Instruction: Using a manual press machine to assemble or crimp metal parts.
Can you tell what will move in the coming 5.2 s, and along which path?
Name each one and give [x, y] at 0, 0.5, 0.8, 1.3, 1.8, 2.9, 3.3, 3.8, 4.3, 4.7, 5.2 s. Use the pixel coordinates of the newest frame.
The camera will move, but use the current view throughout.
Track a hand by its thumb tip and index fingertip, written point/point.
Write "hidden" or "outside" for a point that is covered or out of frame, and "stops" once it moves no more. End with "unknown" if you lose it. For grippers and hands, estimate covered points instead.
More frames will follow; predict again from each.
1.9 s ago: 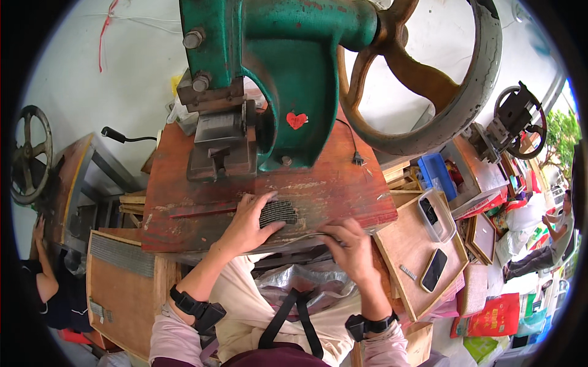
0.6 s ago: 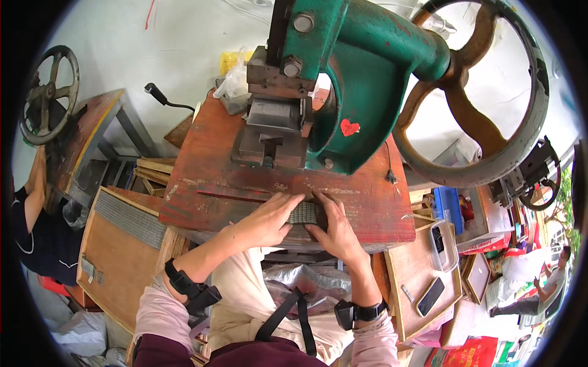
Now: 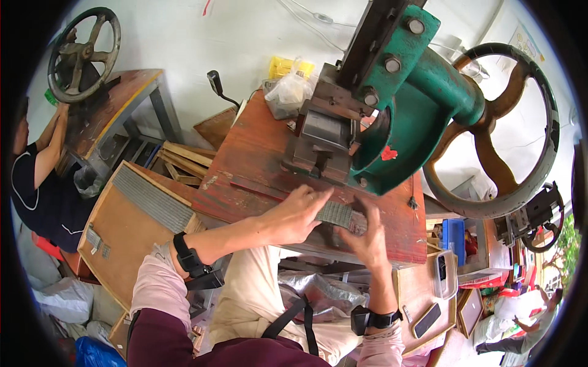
stack of grey metal strips: [336, 215] [335, 124] [327, 122] stops
long flat red bar: [259, 189] [259, 189] [259, 189] [299, 141] [302, 126] [301, 127] [301, 129] [299, 123] [293, 119] [291, 115] [292, 123]
left hand: [316, 223]/[331, 188] [322, 127]/[307, 86] [261, 184]/[262, 158] [287, 144]/[292, 130] [306, 128]/[296, 110] [307, 129]/[295, 108] [306, 130]/[301, 110] [303, 124]/[292, 105] [298, 122]/[291, 102] [296, 118]/[286, 100] [301, 122]/[290, 103]
right hand: [339, 228]/[358, 195] [338, 135]/[376, 112] [337, 132]/[369, 112] [343, 133]/[371, 115] [366, 222]/[380, 206] unknown

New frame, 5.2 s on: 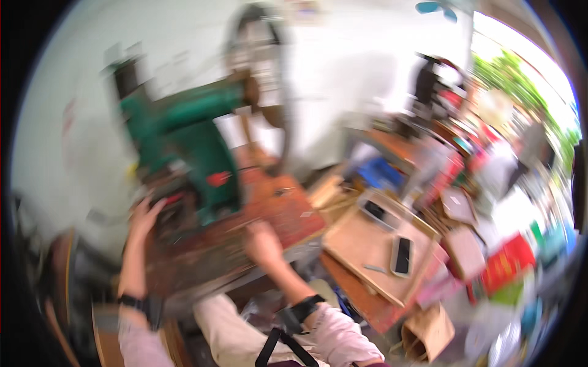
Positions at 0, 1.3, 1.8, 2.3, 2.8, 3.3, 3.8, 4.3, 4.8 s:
stack of grey metal strips: [173, 187] [173, 187] [173, 187] [173, 187] [173, 187] [173, 187] [172, 194] [172, 190] [234, 247]
long flat red bar: [165, 202] [167, 200] [170, 200] [168, 202] [170, 201] hidden hidden hidden [174, 260]
large spoked press handwheel: [257, 90] [289, 80] [286, 78] [283, 83] [289, 83] [293, 80] [264, 93] [264, 88] [279, 88]
left hand: [164, 199]/[154, 189] [171, 198]/[173, 200] [173, 198]/[176, 202] [171, 199]/[174, 202] [170, 200]/[146, 194] [175, 253]/[157, 232] [172, 203]/[166, 189] [171, 202]/[167, 188] [239, 259]/[235, 239]
right hand: [250, 233]/[251, 231] [317, 72]/[334, 84] [302, 24]/[324, 40] [311, 127]/[326, 123] [279, 19]/[307, 22] [284, 15]/[310, 14] [266, 14]/[272, 14] [266, 24]/[275, 17] [262, 65]/[275, 46]

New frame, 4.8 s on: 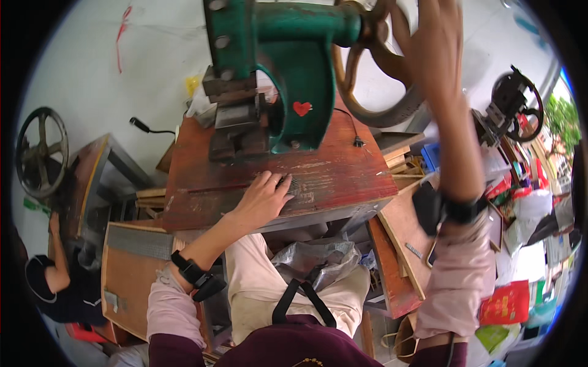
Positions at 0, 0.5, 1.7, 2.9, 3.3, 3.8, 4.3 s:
stack of grey metal strips: [288, 186] [275, 193] [283, 190] [289, 244] [305, 278] hidden hidden
left hand: [288, 200]/[289, 177] [278, 207]/[266, 170] [292, 204]/[282, 182] [281, 226]/[302, 233] [300, 270]/[306, 278] [177, 262]/[173, 256] [166, 272]/[159, 261]
right hand: [390, 4]/outside [284, 217]/[286, 196] [329, 173]/[331, 169] [331, 169]/[333, 169] [326, 167]/[329, 168] [342, 167]/[344, 168] [348, 166]/[351, 166]

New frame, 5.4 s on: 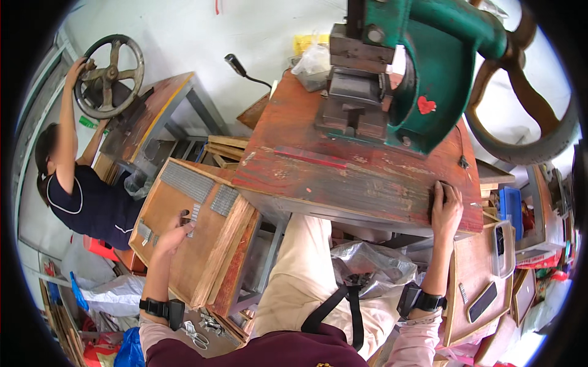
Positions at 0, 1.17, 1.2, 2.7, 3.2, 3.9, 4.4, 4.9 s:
stack of grey metal strips: [187, 220] [348, 190] [348, 190] [356, 81] stops
long flat red bar: [311, 158] [311, 158] [311, 158] [306, 159] [341, 91] [343, 90] [346, 90] [342, 88]
left hand: [195, 223]/[188, 211] [340, 205]/[343, 160] [340, 205]/[342, 160] [307, 158]/[305, 138] [339, 97]/[331, 83] [348, 94]/[328, 75] [349, 93]/[331, 75] [354, 90]/[348, 93]
right hand: [440, 185]/[440, 184] [362, 206]/[370, 169] [361, 206]/[370, 169] [376, 91]/[394, 70] [380, 111]/[399, 92] [398, 186]/[403, 177] [401, 187]/[404, 181] unknown

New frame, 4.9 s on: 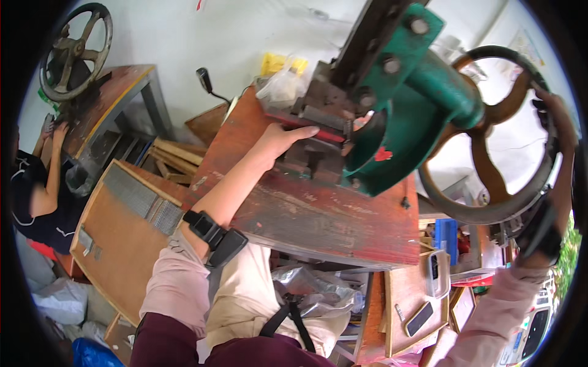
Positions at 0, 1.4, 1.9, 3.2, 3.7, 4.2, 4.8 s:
stack of grey metal strips: [323, 118] [323, 118] [323, 118] [316, 121] [291, 154] [266, 215] [299, 284]
long flat red bar: [305, 127] [303, 127] [276, 166] [269, 202] stops
left hand: [317, 131]/[308, 129] [312, 132]/[299, 125] [287, 163]/[278, 146] [309, 143]/[316, 125] [295, 144]/[299, 141] [250, 190]/[278, 187] [301, 273]/[305, 280]
right hand: [536, 98]/[541, 109] [537, 143]/[532, 159] [538, 95]/[544, 115] [538, 98]/[538, 120] unknown

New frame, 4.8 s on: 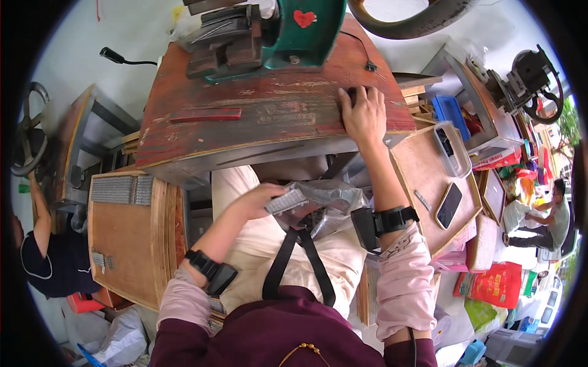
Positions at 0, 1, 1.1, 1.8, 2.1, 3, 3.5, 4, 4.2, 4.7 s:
few bent thin metal strips: [210, 32] [220, 28] [227, 33] [228, 84] [269, 130] hidden hidden hidden hidden hidden
left hand: [287, 188]/[295, 196] [228, 43]/[224, 30] [224, 51]/[230, 35] [219, 68]/[236, 70] [261, 113]/[275, 117] [146, 194]/[144, 192] [145, 193]/[142, 189] [149, 197]/[143, 186] [151, 197]/[143, 183] [140, 201]/[138, 192]
right hand: [341, 92]/[355, 93] [346, 101]/[354, 97] [349, 101]/[358, 99] [350, 99]/[358, 97] [349, 99]/[358, 97] [360, 99]/[367, 97] [366, 99]/[373, 97] [366, 98]/[373, 97] [366, 99]/[372, 97] [361, 102]/[367, 98]

